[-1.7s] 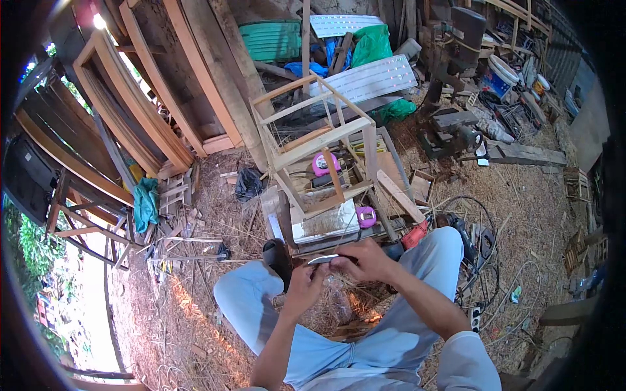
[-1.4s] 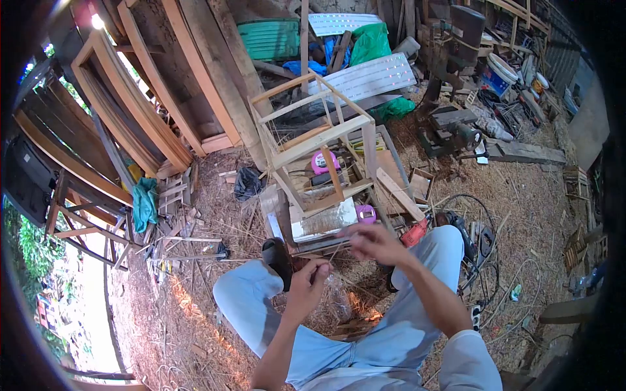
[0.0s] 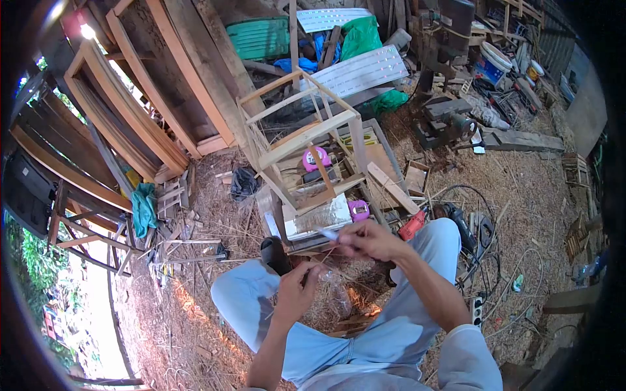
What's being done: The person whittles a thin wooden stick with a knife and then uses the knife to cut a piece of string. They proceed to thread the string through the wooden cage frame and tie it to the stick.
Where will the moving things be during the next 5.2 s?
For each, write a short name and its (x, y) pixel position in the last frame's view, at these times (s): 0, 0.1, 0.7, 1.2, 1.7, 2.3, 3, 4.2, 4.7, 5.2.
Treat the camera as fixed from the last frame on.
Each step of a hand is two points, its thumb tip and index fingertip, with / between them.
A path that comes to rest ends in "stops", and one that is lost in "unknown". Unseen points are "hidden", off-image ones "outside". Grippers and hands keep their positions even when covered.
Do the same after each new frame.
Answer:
dark-handled knife: (354, 244) (366, 236) (370, 221) (356, 230) (354, 229) (344, 242) (358, 227) (338, 247) (357, 220) (339, 243)
thin wooden stick: (326, 258) (329, 256) (323, 251) (330, 248) (331, 243) (327, 246) (330, 242) (327, 240) (328, 247) (324, 243)
left hand: (319, 267)/(320, 264) (314, 271)/(314, 269) (313, 266)/(317, 261) (327, 263)/(330, 257) (327, 253)/(327, 249) (321, 252)/(321, 251) (322, 248)/(322, 249) (323, 241)/(322, 243) (321, 256)/(323, 249) (314, 254)/(317, 243)
right hand: (341, 240)/(334, 245) (352, 228)/(344, 232) (368, 198)/(360, 205) (350, 216)/(346, 210) (346, 224)/(343, 224) (342, 232)/(341, 232) (348, 223)/(348, 222) (336, 241)/(336, 239) (351, 217)/(343, 214) (338, 235)/(335, 236)

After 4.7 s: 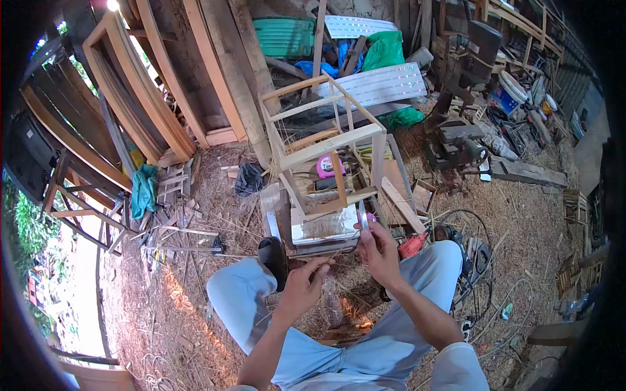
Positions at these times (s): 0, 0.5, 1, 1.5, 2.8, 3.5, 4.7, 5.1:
dark-handled knife: (370, 233) (349, 254) (370, 234) (349, 255) (362, 240) (365, 236) (375, 245) (344, 265)
thin wooden stick: (337, 256) (335, 252) (338, 256) (333, 256) (345, 284) (350, 263) (333, 250) (328, 264)
left hand: (330, 265)/(331, 258) (323, 262)/(327, 251) (325, 261)/(324, 256) (327, 252)/(329, 248) (332, 248)/(336, 245) (349, 239)/(347, 235) (324, 264)/(327, 259) (327, 265)/(329, 265)
right hand: (364, 229)/(356, 225) (350, 246)/(346, 247) (366, 229)/(356, 223) (336, 258)/(335, 256) (352, 238)/(350, 225) (353, 228)/(359, 226) (376, 218)/(363, 221) (334, 262)/(321, 257)

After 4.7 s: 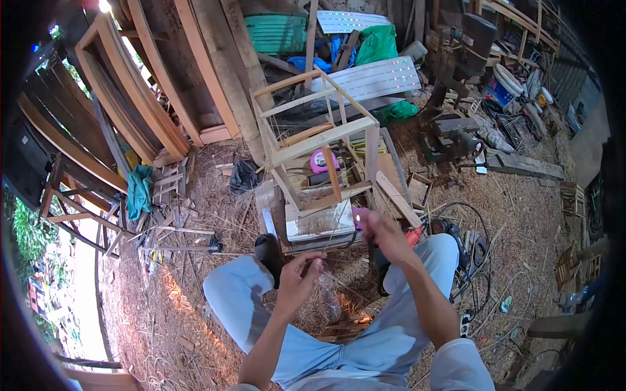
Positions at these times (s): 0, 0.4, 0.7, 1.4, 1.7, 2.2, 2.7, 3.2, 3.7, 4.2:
dark-handled knife: (371, 239) (339, 261) (350, 258) (347, 256) (342, 261) (347, 261) (387, 230) (367, 238) (350, 262) (356, 261)
thin wooden stick: (328, 245) (324, 261) (331, 265) (328, 258) (328, 261) (333, 258) (329, 254) (335, 254) (332, 258) (337, 265)
left hand: (319, 260)/(323, 255) (323, 261)/(324, 261) (325, 274)/(325, 272) (325, 261)/(325, 256) (327, 262)/(329, 258) (331, 265)/(332, 262) (320, 277)/(323, 271) (322, 272)/(326, 261) (328, 265)/(329, 262) (331, 274)/(333, 270)
right hand: (371, 212)/(357, 216) (329, 258)/(316, 253) (338, 256)/(333, 263) (336, 250)/(326, 248) (333, 260)/(335, 262) (340, 257)/(340, 258) (379, 206)/(375, 212) (345, 234)/(344, 232) (335, 255)/(325, 259) (343, 257)/(348, 267)

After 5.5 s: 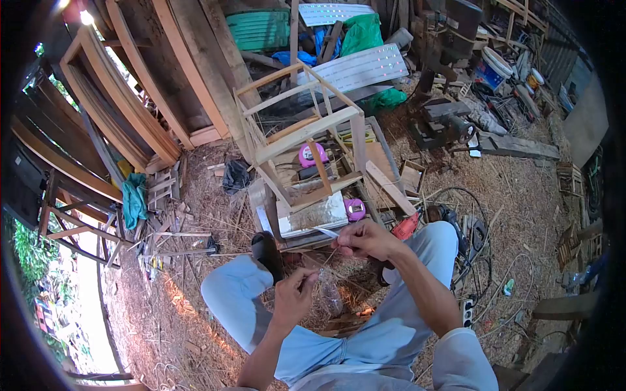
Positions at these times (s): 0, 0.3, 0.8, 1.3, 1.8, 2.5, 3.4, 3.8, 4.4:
dark-handled knife: (353, 242) (354, 245) (362, 229) (370, 230) (373, 208) (365, 174) (352, 186) stops
thin wooden stick: (328, 259) (329, 261) (303, 253) (318, 251) (330, 221) (318, 174) (311, 179) stops
left hand: (315, 274)/(315, 271) (316, 278)/(316, 276) (286, 272)/(286, 269) (296, 271)/(297, 265) (304, 238)/(309, 232) (295, 195)/(302, 183) (287, 193)/(290, 185) stops
right hand: (339, 238)/(334, 246) (340, 240)/(338, 245) (358, 206)/(348, 213) (359, 208)/(352, 210) (365, 186)/(361, 186) (358, 147)/(356, 148) (347, 153)/(344, 158) stops

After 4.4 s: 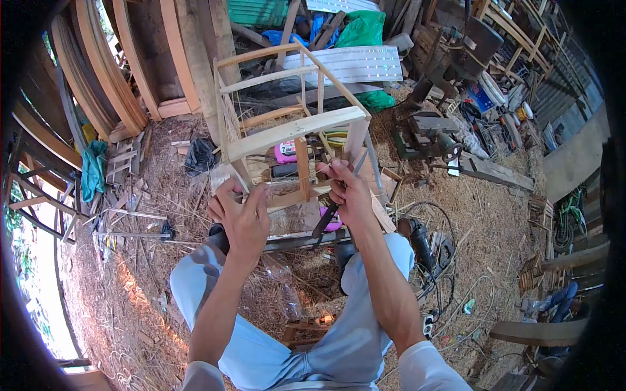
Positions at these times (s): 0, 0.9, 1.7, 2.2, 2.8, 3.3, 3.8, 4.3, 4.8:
dark-handled knife: (338, 197) (356, 220) (350, 226) (345, 231) (345, 236) (358, 244) (355, 232) (375, 218) (354, 230)
thin wooden stick: (291, 180) (302, 211) (315, 231) (311, 231) (313, 237) (309, 238) (313, 239) (308, 235) (314, 232)
left hand: (260, 196)/(264, 184) (286, 229)/(292, 219) (297, 249)/(303, 242) (299, 247)/(304, 238) (296, 245)/(301, 238) (293, 244)/(297, 238) (289, 246)/(294, 241) (283, 241)/(291, 236) (291, 245)/(298, 241)
right hand: (339, 159)/(334, 164) (358, 188)/(337, 178) (342, 209)/(336, 218) (332, 206)/(325, 211) (334, 206)/(324, 209) (341, 210)/(335, 220) (351, 198)/(337, 200) (382, 182)/(370, 179) (342, 205)/(330, 210)

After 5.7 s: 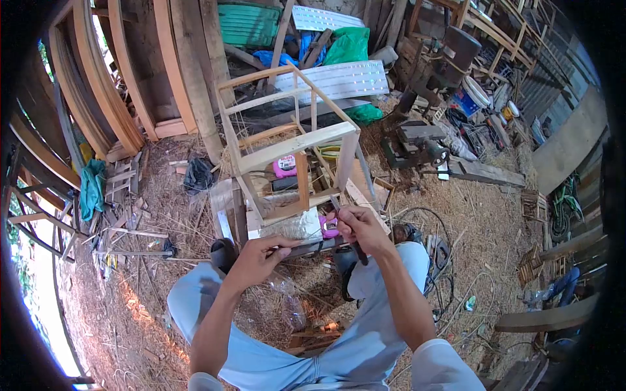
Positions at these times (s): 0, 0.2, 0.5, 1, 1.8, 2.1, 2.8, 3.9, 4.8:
dark-handled knife: (350, 233) (393, 209) (352, 240) (360, 228) (346, 228) (322, 241) (321, 236) (340, 236) (324, 247)
thin wooden stick: (312, 236) (289, 237) (306, 234) (314, 234) (281, 223) (295, 216) (277, 194) (305, 240) (299, 241)
left hand: (289, 249)/(294, 240) (270, 249)/(277, 240) (283, 246)/(290, 237) (285, 248)/(292, 239) (240, 222)/(242, 215) (290, 234)/(286, 222) (268, 230)/(272, 223) (292, 252)/(293, 247) (283, 257)/(289, 245)
right hand: (342, 207)/(331, 217) (394, 183)/(382, 182) (346, 209)/(330, 212) (351, 202)/(342, 208) (329, 217)/(328, 224) (311, 220)/(310, 224) (313, 226)/(306, 211) (324, 221)/(321, 230) (314, 228)/(305, 235)

